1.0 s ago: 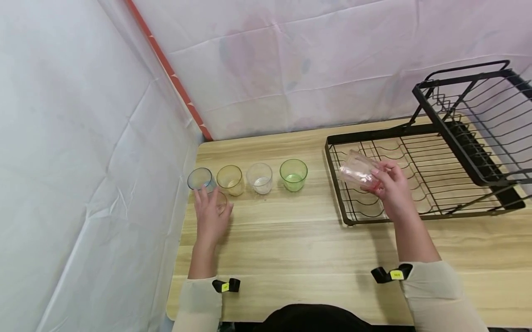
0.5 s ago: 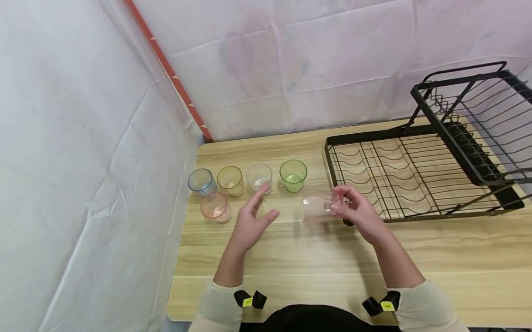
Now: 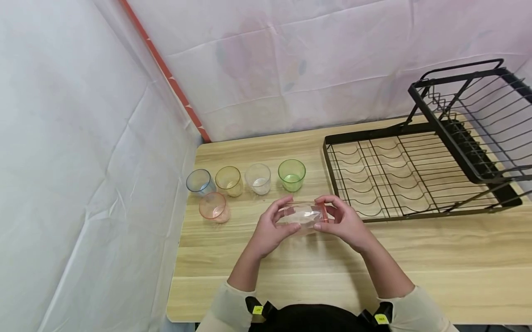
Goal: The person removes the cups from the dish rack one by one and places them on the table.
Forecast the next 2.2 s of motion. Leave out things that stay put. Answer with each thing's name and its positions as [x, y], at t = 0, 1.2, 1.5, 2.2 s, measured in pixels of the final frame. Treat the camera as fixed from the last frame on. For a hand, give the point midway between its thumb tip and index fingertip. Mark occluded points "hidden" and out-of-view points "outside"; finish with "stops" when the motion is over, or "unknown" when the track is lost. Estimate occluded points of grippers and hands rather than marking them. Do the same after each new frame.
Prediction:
translucent pale pink cup: [306, 217] [305, 221] [304, 222] [277, 208]

